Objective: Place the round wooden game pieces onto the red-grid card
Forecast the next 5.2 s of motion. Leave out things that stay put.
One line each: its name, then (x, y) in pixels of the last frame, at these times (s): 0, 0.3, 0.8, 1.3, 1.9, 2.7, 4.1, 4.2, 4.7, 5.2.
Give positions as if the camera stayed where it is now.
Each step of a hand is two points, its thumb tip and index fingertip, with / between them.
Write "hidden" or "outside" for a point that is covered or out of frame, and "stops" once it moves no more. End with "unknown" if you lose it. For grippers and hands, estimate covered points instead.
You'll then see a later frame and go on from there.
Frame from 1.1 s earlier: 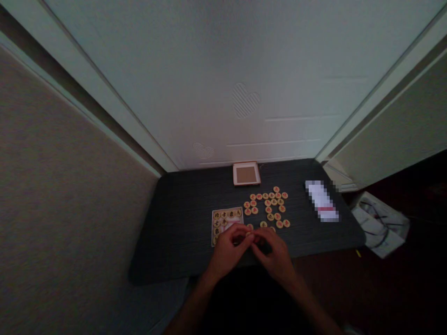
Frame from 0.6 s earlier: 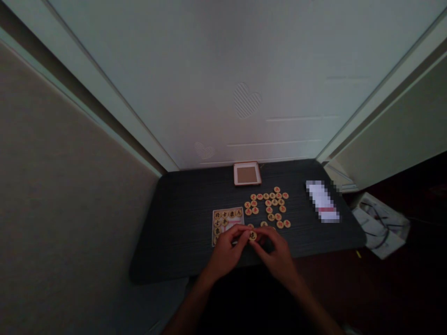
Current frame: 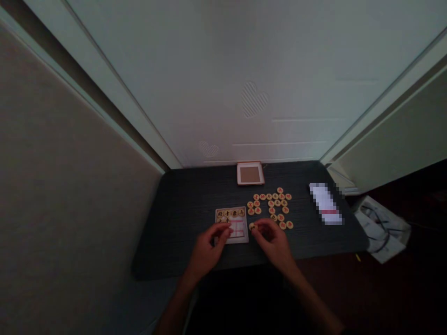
round wooden game piece: (253, 227) (235, 228) (227, 228) (229, 228) (227, 228) (227, 228) (227, 228) (227, 228) (227, 228) hidden
round wooden game piece: (275, 218) (275, 218) (275, 218) (275, 218) (275, 218) (275, 218) (267, 217) (265, 218) (263, 218) (244, 230)
left hand: (229, 232)/(232, 227) (214, 228)/(215, 223) (219, 229)/(218, 226) (223, 229)/(219, 226) (223, 226)/(219, 226) (218, 225)/(219, 225) (225, 228)/(225, 228) (225, 227)/(225, 228) (223, 228)/(224, 229) (240, 232)/(245, 228)
right hand: (254, 231)/(254, 227) (234, 228)/(236, 228) (230, 229)/(228, 231) (235, 226)/(234, 229) (282, 231)/(281, 228) (275, 236)/(274, 231) (270, 222)/(266, 219) (268, 222)/(264, 219) (263, 218)/(265, 220) (248, 237)/(245, 230)

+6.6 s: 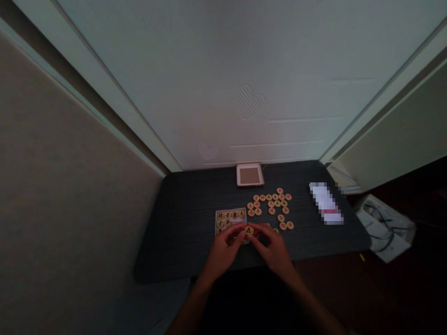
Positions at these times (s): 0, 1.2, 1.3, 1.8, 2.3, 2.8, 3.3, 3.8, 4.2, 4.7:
round wooden game piece: (249, 231) (253, 233) (253, 233) (252, 232) (251, 231) (249, 233) (248, 235) (244, 233) (242, 227) (235, 225)
left hand: (244, 233)/(249, 227) (251, 239)/(255, 230) (252, 240)/(255, 231) (252, 238)/(253, 229) (251, 236)/(252, 232) (248, 234)/(249, 232) (246, 234)/(248, 230) (244, 237)/(243, 231) (223, 227)/(225, 224) (217, 229)/(218, 223)
right hand: (249, 237)/(247, 226) (252, 235)/(253, 231) (252, 234)/(253, 233) (256, 233)/(251, 229) (253, 236)/(250, 230) (251, 240)/(248, 232) (249, 242)/(245, 230) (247, 244)/(240, 233) (244, 234)/(239, 226) (237, 230)/(234, 227)

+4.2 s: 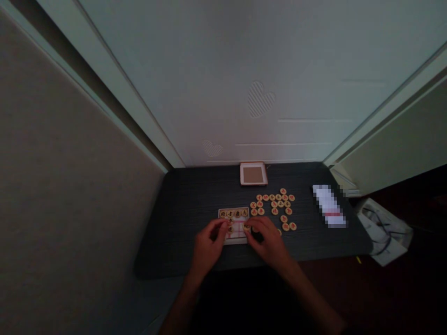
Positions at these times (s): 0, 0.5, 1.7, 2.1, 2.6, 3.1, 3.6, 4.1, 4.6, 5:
round wooden game piece: (247, 226) (238, 224) (236, 220) stops
left hand: (227, 225)/(229, 222) (220, 227)/(221, 221) (221, 226)/(222, 221) (221, 226)/(222, 221) (221, 226)/(222, 221) (221, 226)/(222, 220) (223, 226)/(224, 220) (233, 228)/(234, 224) (241, 234)/(243, 231) (243, 236)/(246, 234)
right hand: (248, 233)/(244, 225) (239, 229)/(237, 226) (241, 225)/(236, 219) (240, 223)/(234, 218) (245, 222)/(240, 219) (267, 226)/(263, 220) (278, 238)/(277, 232) (271, 233)/(270, 229) stops

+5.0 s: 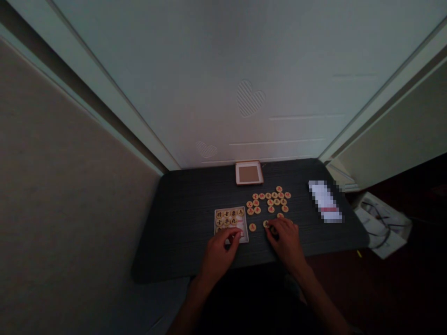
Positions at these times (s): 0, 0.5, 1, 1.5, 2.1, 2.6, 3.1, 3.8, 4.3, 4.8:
round wooden game piece: hidden (274, 231) (262, 239) (251, 240) (252, 241) (253, 237) (254, 238) (251, 240) (250, 239) (244, 237)
left hand: (239, 235)/(242, 233) (242, 238)/(245, 235) (252, 240)/(255, 236) (253, 242)/(252, 239) (250, 238)/(251, 238) (250, 241)/(253, 233) (253, 244)/(255, 237) (253, 245)/(254, 237) (249, 245)/(251, 235) (245, 242)/(246, 234)
right hand: (269, 229)/(267, 226) (275, 236)/(273, 231) (264, 247)/(261, 237) (255, 251)/(249, 241) (254, 250)/(250, 237) (254, 244)/(251, 234) (254, 240)/(252, 237) (254, 237)/(252, 238) (252, 239)/(251, 236) (249, 237)/(247, 234)

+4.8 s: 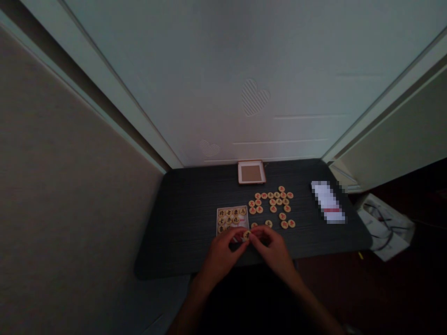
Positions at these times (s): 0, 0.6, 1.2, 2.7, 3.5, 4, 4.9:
round wooden game piece: (247, 235) (239, 228) (237, 227) (236, 227) (234, 226) (234, 227) hidden
left hand: (248, 241)/(248, 233) (238, 234)/(239, 226) (236, 232)/(238, 225) (223, 223)/(219, 212) (225, 222)/(218, 211) (225, 221)/(219, 211) (235, 226)/(236, 212)
right hand: (251, 236)/(249, 233) (251, 233)/(249, 232) (255, 233)/(251, 233) (241, 236)/(235, 230) (239, 236)/(234, 230) (240, 236)/(234, 228) (267, 237)/(261, 232)

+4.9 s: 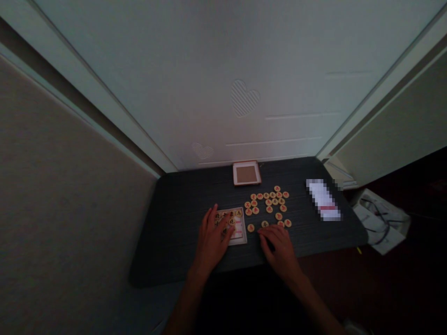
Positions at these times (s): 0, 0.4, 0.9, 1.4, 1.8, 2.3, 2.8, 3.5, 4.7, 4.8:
round wooden game piece: (265, 224) (265, 224) (265, 224) (264, 225) (262, 228) (252, 236) (251, 237) (251, 233) (261, 227) (259, 228)
left hand: (231, 228)/(232, 215) (232, 229)/(234, 215) (228, 228)/(226, 215) (217, 226)/(218, 221) (230, 229)/(232, 225) (252, 238)/(253, 231) (253, 236)/(250, 234) (250, 238)/(252, 230) (226, 252)/(216, 220) (228, 250)/(217, 220)
right hand: (263, 239)/(257, 234) (271, 237)/(265, 232) (269, 235)/(266, 228) (266, 230)/(262, 221) (264, 235)/(261, 223) (256, 245)/(251, 232) (254, 246)/(251, 233) (254, 243)/(251, 229) (263, 230)/(261, 225) (260, 232)/(259, 228)

